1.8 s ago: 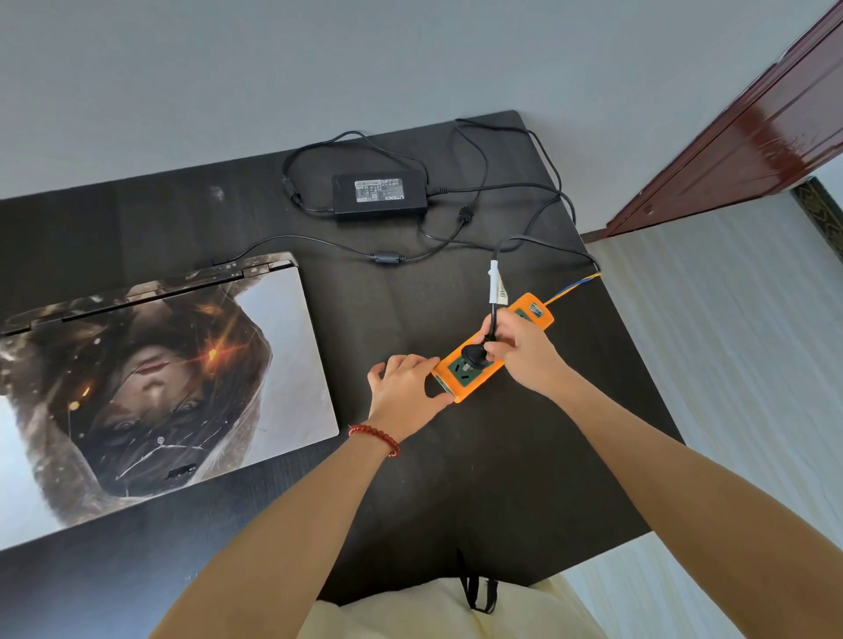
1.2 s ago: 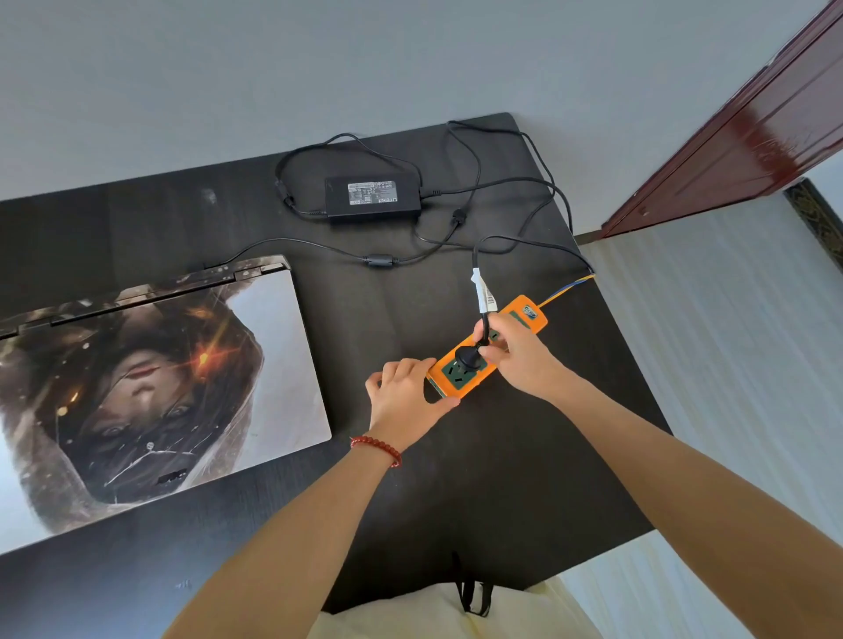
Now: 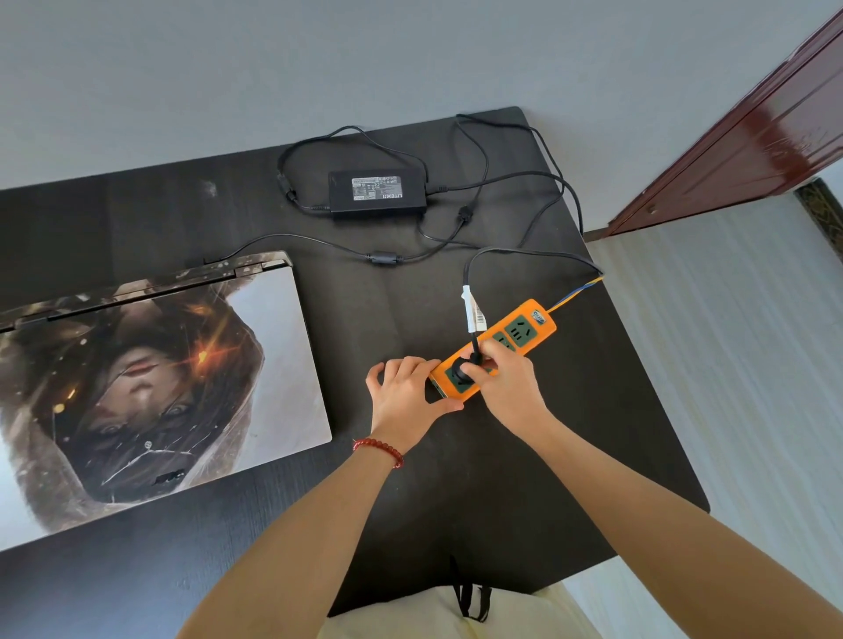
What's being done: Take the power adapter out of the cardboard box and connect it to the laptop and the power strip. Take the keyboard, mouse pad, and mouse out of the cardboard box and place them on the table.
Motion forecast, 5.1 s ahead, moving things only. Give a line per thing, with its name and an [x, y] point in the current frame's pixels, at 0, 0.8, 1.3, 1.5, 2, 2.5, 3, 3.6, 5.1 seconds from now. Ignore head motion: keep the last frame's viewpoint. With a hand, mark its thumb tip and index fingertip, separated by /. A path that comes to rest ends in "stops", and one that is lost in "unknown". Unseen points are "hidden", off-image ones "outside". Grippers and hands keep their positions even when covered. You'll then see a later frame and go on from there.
orange power strip: [494, 350] [496, 350] [496, 351] [500, 355] [498, 327] [494, 298] [497, 301] [514, 343] hidden
black power adapter plug with cord: [468, 366] [464, 372] [463, 371] [464, 375] [454, 327] [455, 302] [453, 305] [467, 339] hidden
left hand: [458, 390]/[438, 356] [458, 392]/[438, 353] [446, 384]/[434, 351] [446, 370]/[439, 344] [443, 329]/[441, 321] [442, 314]/[440, 309] [443, 309]/[442, 301] [273, 577]/[265, 551] outside
right hand: [464, 362]/[465, 359] [464, 368]/[464, 364] [462, 370]/[466, 368] [462, 374]/[460, 364] [495, 342]/[496, 296] [495, 321]/[492, 277] [496, 319]/[495, 274] [359, 511]/[341, 500] outside

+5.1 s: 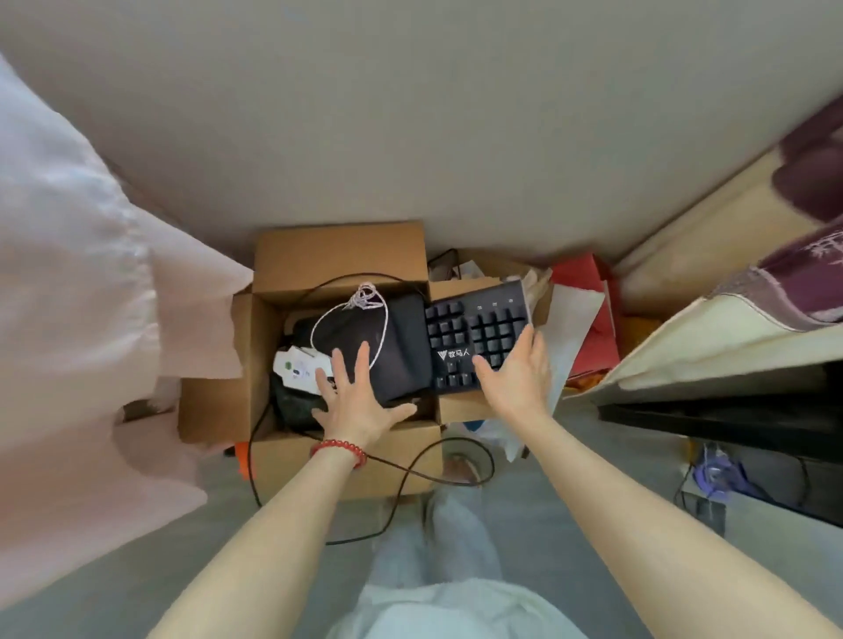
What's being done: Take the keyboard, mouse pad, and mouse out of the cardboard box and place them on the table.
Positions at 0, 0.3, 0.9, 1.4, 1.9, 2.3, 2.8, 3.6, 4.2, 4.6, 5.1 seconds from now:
black keyboard: [454, 340] [452, 341] [449, 350] [448, 352] [448, 353] [444, 355] [438, 357] [423, 358] [517, 311] outside outside
white wired mouse: [302, 369] [302, 369] [302, 369] [302, 361] [389, 363] [404, 399] [406, 388] [363, 388] hidden hidden hidden
black and green mouse pad: [375, 349] [375, 349] [375, 349] [375, 349] [333, 363] [346, 376] [346, 379] [347, 348] hidden hidden hidden
black keyboard USB cable: [411, 472] [411, 472] [411, 472] [411, 472] [411, 472] [411, 472] [411, 472] [404, 486] outside outside outside
left hand: [411, 404]/[362, 342] [411, 398]/[374, 332] [374, 415]/[368, 349] [318, 381]/[325, 347] [409, 364]/[397, 341] [434, 423]/[412, 361] [425, 402]/[404, 359] [384, 418]/[385, 366] outside/[463, 540] unknown
right hand: [478, 353]/[531, 322] [483, 335]/[537, 315] [489, 335]/[528, 339] [491, 336]/[538, 325] [491, 335]/[529, 334] [492, 335]/[510, 341] [492, 335]/[507, 337] [452, 342]/[471, 318] unknown

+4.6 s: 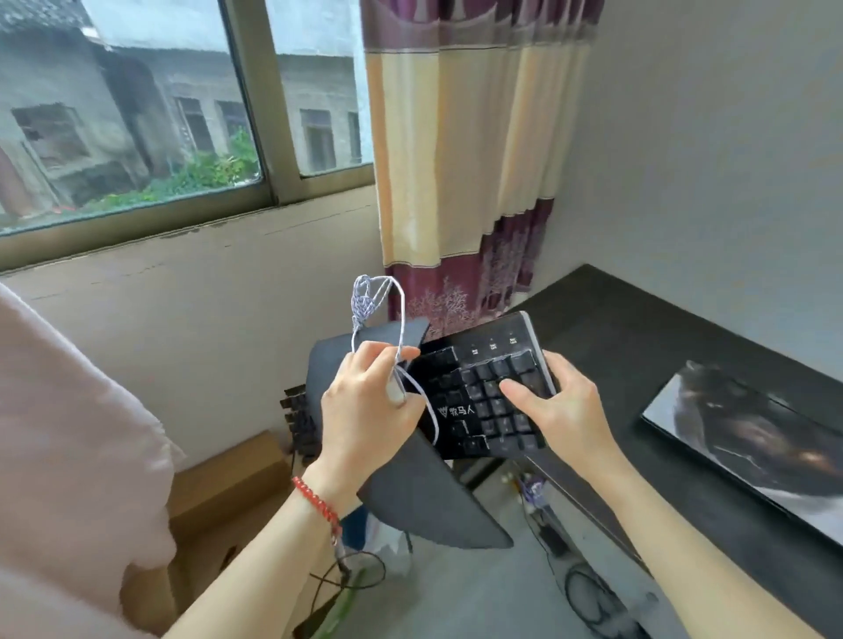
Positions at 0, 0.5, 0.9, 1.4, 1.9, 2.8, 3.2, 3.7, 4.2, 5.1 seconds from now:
black keyboard: [448, 395] [739, 538] [733, 584] [621, 530] stops
white wired mouse: [394, 385] [754, 460] outside [835, 548] outside outside outside outside outside outside
black and green mouse pad: [402, 468] [720, 577] [809, 591] [766, 577] outside outside outside outside outside outside
black keyboard USB cable: [356, 580] [521, 517] [606, 485] [689, 473] stops
left hand: [405, 395]/[414, 355] [730, 466]/[758, 432] [826, 507]/outside outside outside outside outside outside outside outside
right hand: [500, 382]/[507, 356] outside outside outside outside outside outside outside outside outside

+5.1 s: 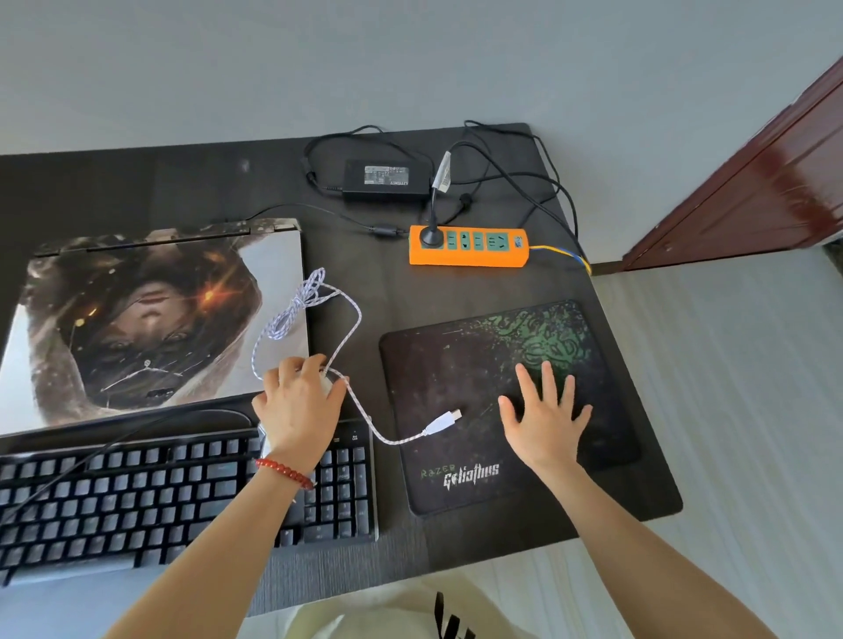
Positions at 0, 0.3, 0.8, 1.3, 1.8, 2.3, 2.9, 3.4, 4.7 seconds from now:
white wired mouse: [290, 428] [294, 430] [340, 418] [417, 344] [520, 382] [567, 252] [529, 370] [517, 391] [522, 397]
left hand: [342, 375]/[321, 356] [342, 383]/[324, 357] [350, 383]/[328, 351] [398, 324]/[401, 328] [386, 330]/[384, 355] [475, 281]/[484, 283] [414, 301]/[415, 306] [353, 356]/[352, 335] [369, 341]/[373, 312]
right hand: [505, 398]/[524, 365] [566, 391]/[596, 374] [492, 387]/[495, 367] [407, 367]/[406, 318] [527, 410]/[520, 366] [582, 289]/[581, 219] [530, 407]/[534, 361] [507, 422]/[518, 387] [523, 175]/[516, 172]

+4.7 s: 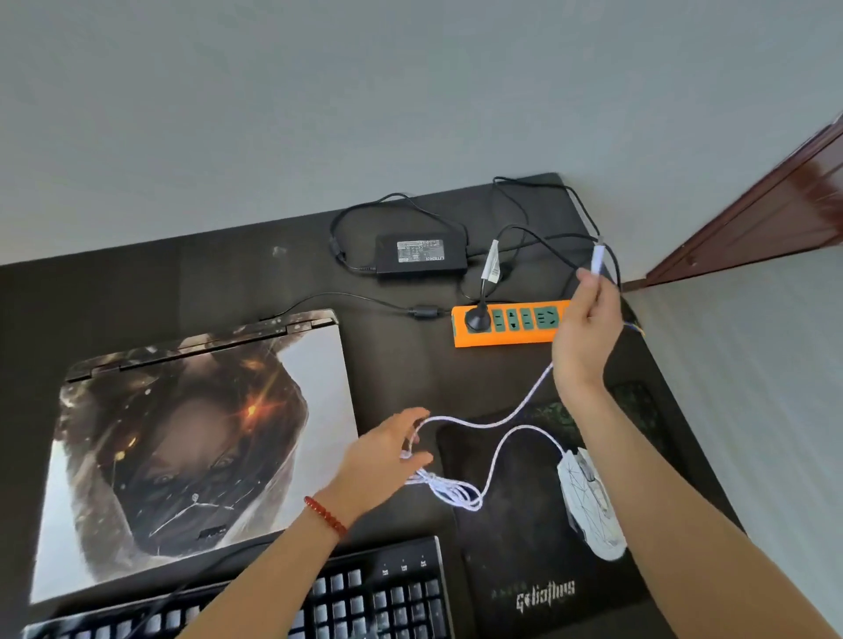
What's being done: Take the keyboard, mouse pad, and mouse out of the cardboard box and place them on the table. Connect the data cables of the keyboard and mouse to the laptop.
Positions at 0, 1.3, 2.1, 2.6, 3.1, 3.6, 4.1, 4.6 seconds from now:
black keyboard: [310, 606] [310, 606] [310, 606] [310, 606] [310, 606] outside outside outside
left hand: [430, 453]/[428, 414] [320, 417]/[300, 392] [318, 414]/[297, 390] [318, 413]/[298, 392] [319, 411]/[301, 392] [223, 553]/[217, 526] outside/[131, 620] outside
right hand: [592, 277]/[579, 267] [390, 414]/[385, 410] [394, 414]/[385, 408] [402, 407]/[383, 407] [395, 408]/[375, 400] [371, 540]/[364, 518] outside/[251, 604] outside/[236, 613]

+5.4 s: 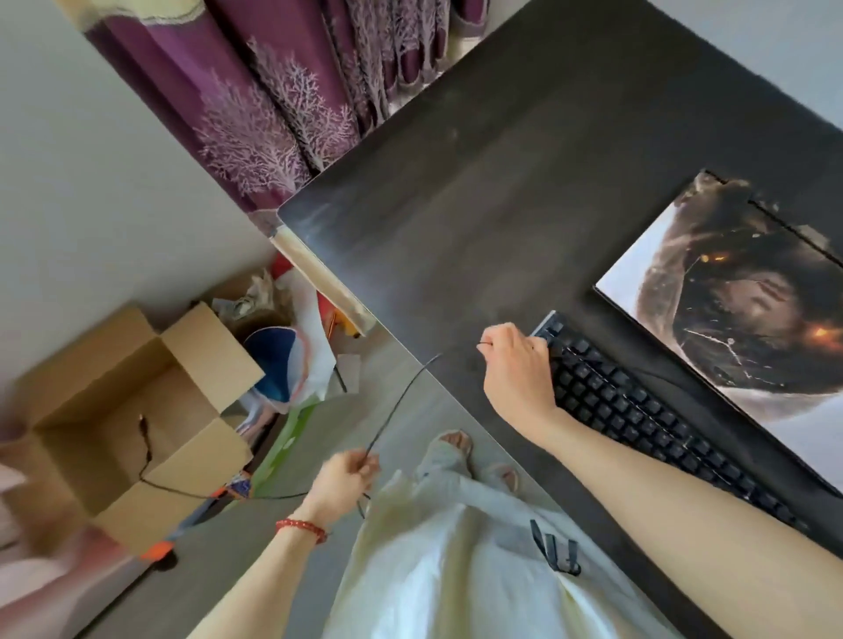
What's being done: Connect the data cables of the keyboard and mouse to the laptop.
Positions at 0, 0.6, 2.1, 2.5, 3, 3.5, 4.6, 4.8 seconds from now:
black keyboard USB cable: [395, 408] [394, 222] [643, 139] [611, 158] [554, 212] [493, 261] [501, 268] [487, 291]
left hand: [372, 464]/[375, 476] [385, 207]/[402, 200] [578, 59]/[566, 77] [572, 14]/[577, 12] [548, 54]/[554, 58] [493, 120]/[508, 120] [607, 145]/[622, 132] [585, 123]/[584, 135]
right hand: [486, 341]/[484, 342] [487, 176]/[469, 187] [801, 86]/[796, 79] [715, 195]/[704, 190] [720, 212]/[705, 203] [623, 218]/[622, 208] [631, 144]/[636, 126] [655, 167]/[651, 162]

